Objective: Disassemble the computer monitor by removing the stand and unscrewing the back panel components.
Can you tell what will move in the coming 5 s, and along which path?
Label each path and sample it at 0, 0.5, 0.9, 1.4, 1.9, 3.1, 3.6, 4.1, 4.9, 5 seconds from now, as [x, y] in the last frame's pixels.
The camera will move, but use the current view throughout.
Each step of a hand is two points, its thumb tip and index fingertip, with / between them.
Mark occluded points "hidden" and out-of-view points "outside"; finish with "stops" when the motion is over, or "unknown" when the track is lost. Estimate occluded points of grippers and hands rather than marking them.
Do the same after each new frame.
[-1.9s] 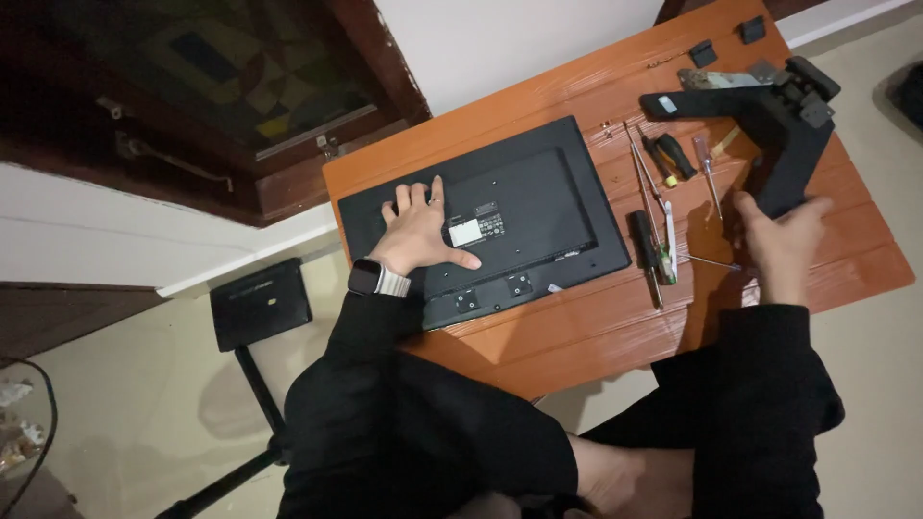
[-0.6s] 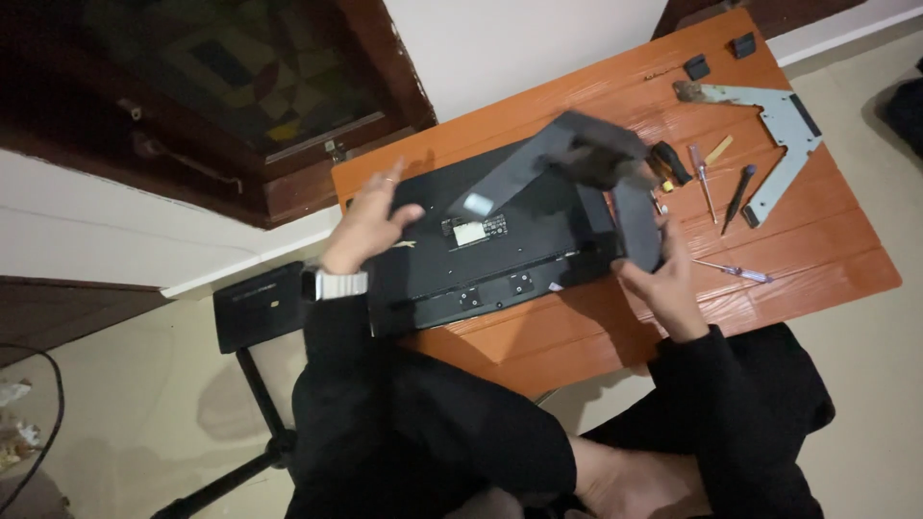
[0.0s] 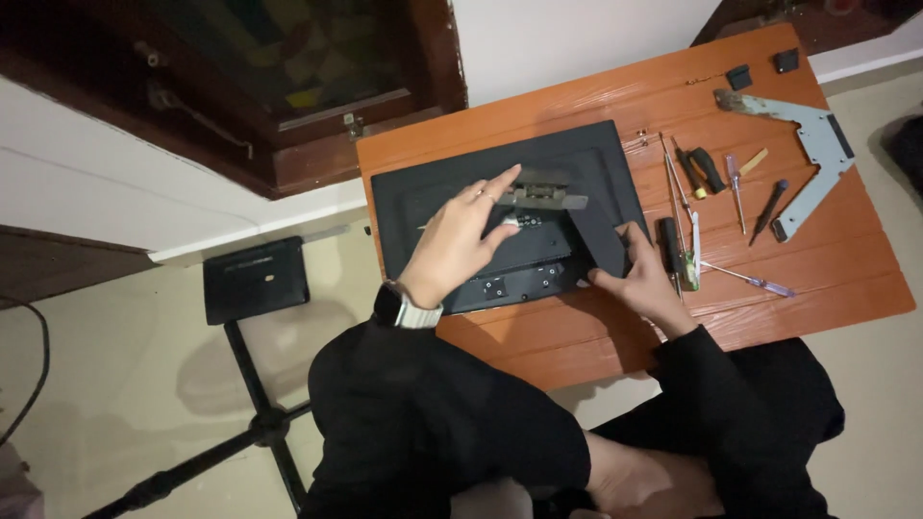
black V-shaped monitor stand with hinge: [545, 190] [540, 194] [529, 208] [561, 220] [550, 209] [557, 207] [566, 206] stops
left hand: [510, 232]/[517, 168] [513, 208]/[519, 169] [500, 184]/[496, 138] [464, 151]/[479, 139] [505, 200]/[482, 192] [498, 180]/[467, 178] [455, 141]/[470, 129] [453, 140]/[472, 132] [429, 125]/[474, 130] [427, 124]/[471, 130]
right hand: [585, 270]/[607, 242] [575, 275]/[610, 240] [625, 270]/[620, 225] [646, 188]/[658, 191] [634, 155]/[660, 167] [712, 182]/[716, 157] [761, 204]/[790, 233] [769, 203]/[783, 225] [794, 193]/[817, 210] [797, 202]/[806, 207]

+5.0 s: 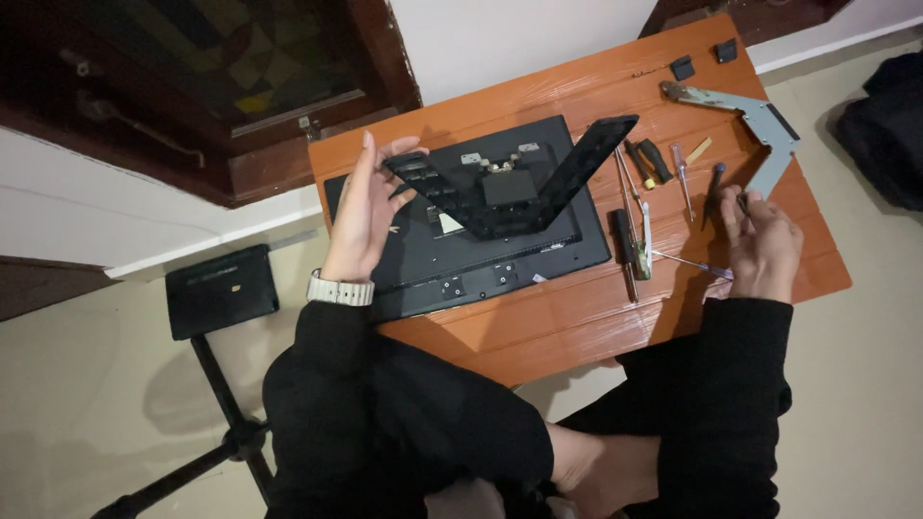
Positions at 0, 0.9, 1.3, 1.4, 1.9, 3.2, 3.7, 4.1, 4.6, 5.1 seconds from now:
gray V-shaped metal base plate: [770, 125] [880, 181] [825, 166] [758, 190] [574, 263] [503, 280] [473, 218] [461, 214] [499, 237] [591, 262]
left hand: [367, 138]/[417, 142] [347, 148]/[375, 141] [320, 151]/[343, 145] [318, 154]/[341, 144] [470, 249]/[505, 231] [516, 273]/[523, 264] [467, 209]/[472, 201] [462, 215]/[459, 219] [498, 238]/[495, 249] [584, 322]/[574, 232]
right hand: [750, 199]/[758, 203] [786, 223]/[807, 223] [717, 245]/[724, 237] [700, 254]/[700, 245] [640, 282]/[634, 283] [695, 246]/[645, 235] [577, 293]/[573, 254] [586, 299]/[581, 251] [622, 271]/[616, 252] [641, 268]/[650, 242]

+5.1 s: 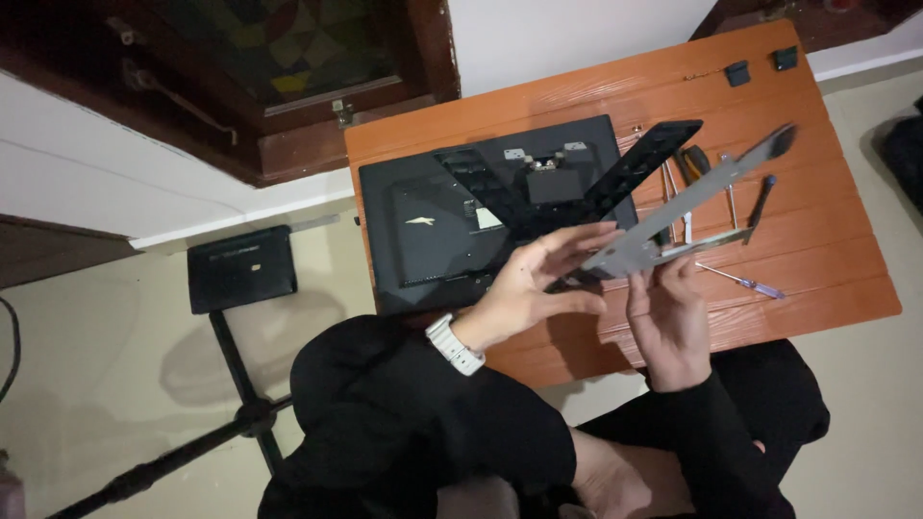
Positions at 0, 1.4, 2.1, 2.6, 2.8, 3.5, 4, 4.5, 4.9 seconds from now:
gray V-shaped metal base plate: [623, 254] [627, 207] [607, 231] [573, 229] [563, 229] [573, 225] [577, 226] [575, 230] [582, 226]
left hand: [612, 314]/[608, 222] [493, 184]/[499, 180] [527, 227]/[524, 194] [489, 225]/[481, 214] [478, 216]/[473, 205] [484, 212]/[481, 202] [483, 216]/[479, 202] [490, 215]/[485, 202] [507, 203]/[493, 181]
right hand: [669, 266]/[680, 240] [737, 232]/[752, 222] [705, 231]/[704, 224] [657, 212]/[654, 205] [647, 209]/[641, 200] [618, 223]/[632, 215] [616, 224]/[628, 217] [614, 228]/[626, 225] [626, 223]/[641, 218]

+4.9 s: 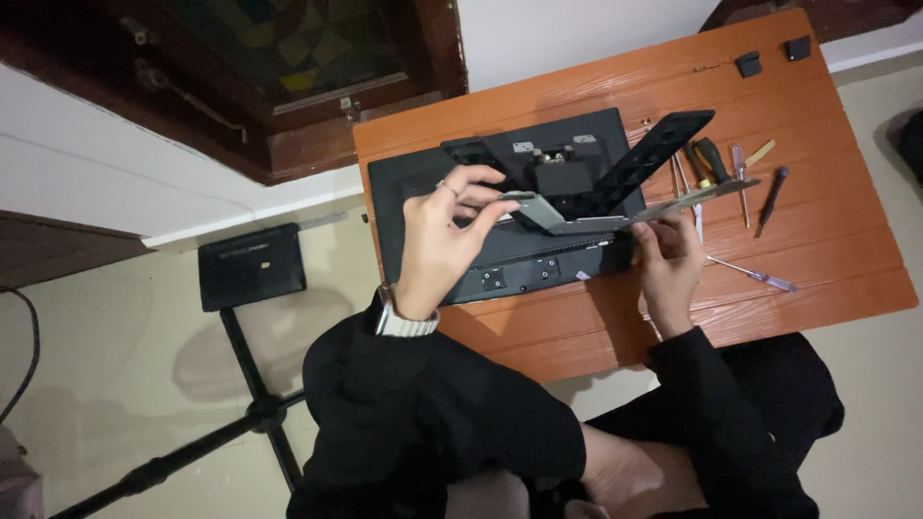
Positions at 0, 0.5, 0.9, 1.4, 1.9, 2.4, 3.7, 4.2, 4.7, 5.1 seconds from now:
gray V-shaped metal base plate: [590, 225] [578, 206] [576, 210] [577, 211] [575, 211] [575, 213] [578, 243] stops
left hand: [514, 203]/[500, 181] [482, 171]/[474, 162] [475, 170]/[468, 166] [472, 167]/[467, 162] [476, 167]/[469, 163] [474, 165]/[467, 163] [470, 168]/[450, 158] [467, 174]/[441, 157] [467, 181]/[453, 151] [469, 179]/[456, 157]
right hand: [635, 221]/[649, 217] [626, 203]/[641, 195] [624, 204]/[639, 199] [622, 206]/[636, 202] [620, 209]/[634, 207] [619, 210]/[633, 208] [629, 226]/[642, 212] [617, 240]/[639, 221] stops

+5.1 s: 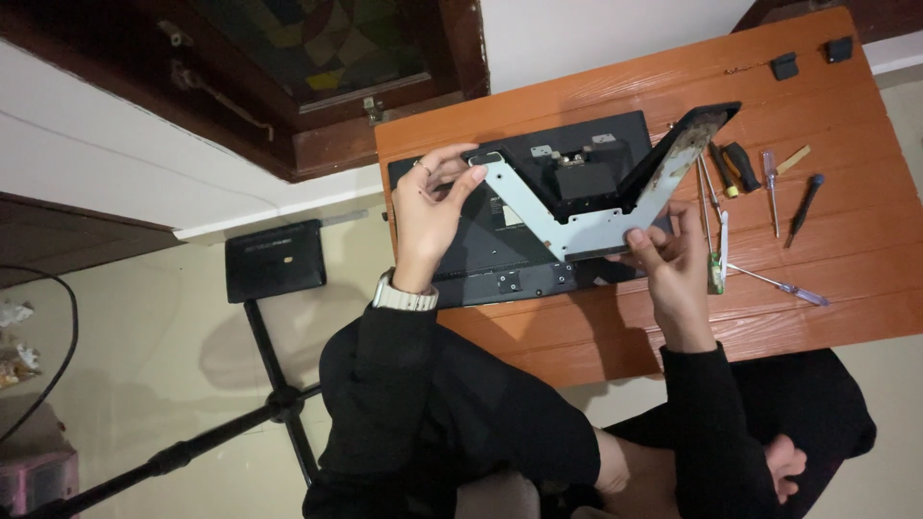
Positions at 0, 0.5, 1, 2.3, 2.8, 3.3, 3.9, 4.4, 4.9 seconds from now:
gray V-shaped metal base plate: [594, 232] [596, 228] [589, 224] [591, 239] [596, 245] [594, 251] [578, 224] [575, 219] [573, 214]
left hand: [485, 167]/[473, 146] [478, 166]/[473, 148] [475, 160]/[479, 145] [463, 157]/[468, 146] [470, 161]/[476, 151] [468, 159]/[479, 150] [467, 157]/[474, 138] [469, 155]/[476, 138] [488, 155]/[470, 132]
right hand: [633, 227]/[654, 207] [634, 223]/[654, 201] [625, 221]/[651, 178] [643, 243]/[656, 207] [643, 238]/[655, 210] [653, 247]/[666, 223] [620, 225]/[655, 194] [615, 219]/[659, 187] [604, 215]/[641, 184]

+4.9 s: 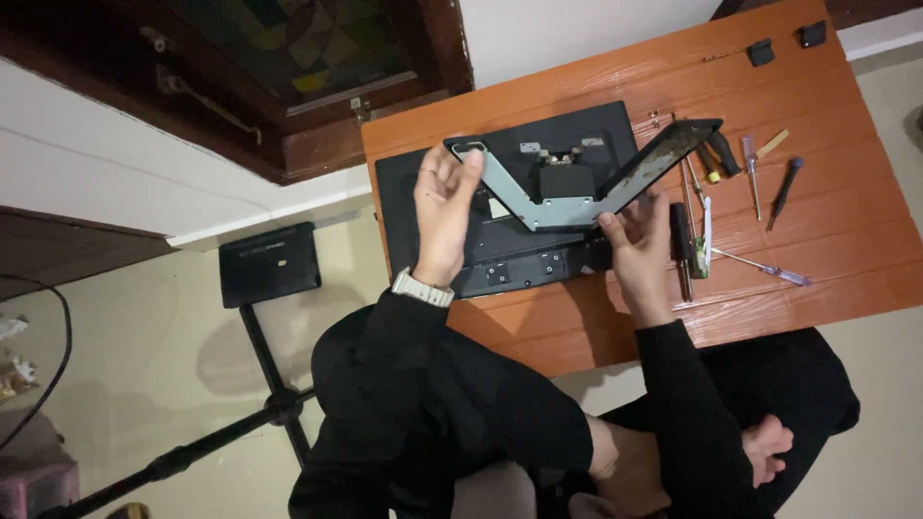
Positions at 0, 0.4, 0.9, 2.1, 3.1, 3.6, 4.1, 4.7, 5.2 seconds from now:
black V-shaped monitor stand with hinge: [568, 195] [567, 194] [566, 199] [561, 199] [556, 199] [551, 209] [562, 220] stops
gray V-shaped metal base plate: [567, 212] [567, 211] [565, 215] [560, 214] [554, 218] [549, 228] [560, 237] stops
left hand: [478, 156]/[460, 133] [556, 223]/[486, 179] [550, 232]/[504, 200] [544, 229]/[489, 196] [527, 197]/[474, 173] [469, 162]/[461, 141] [489, 177]/[485, 159] [482, 170]/[480, 160] [478, 167]/[475, 157]
right hand: [598, 212]/[634, 180] [596, 211]/[614, 184] [577, 230]/[623, 175] [575, 225]/[622, 182] [591, 228]/[643, 163] [688, 171]/[679, 170] [684, 180]/[696, 165] [684, 184]/[695, 181] [677, 183]/[681, 161]

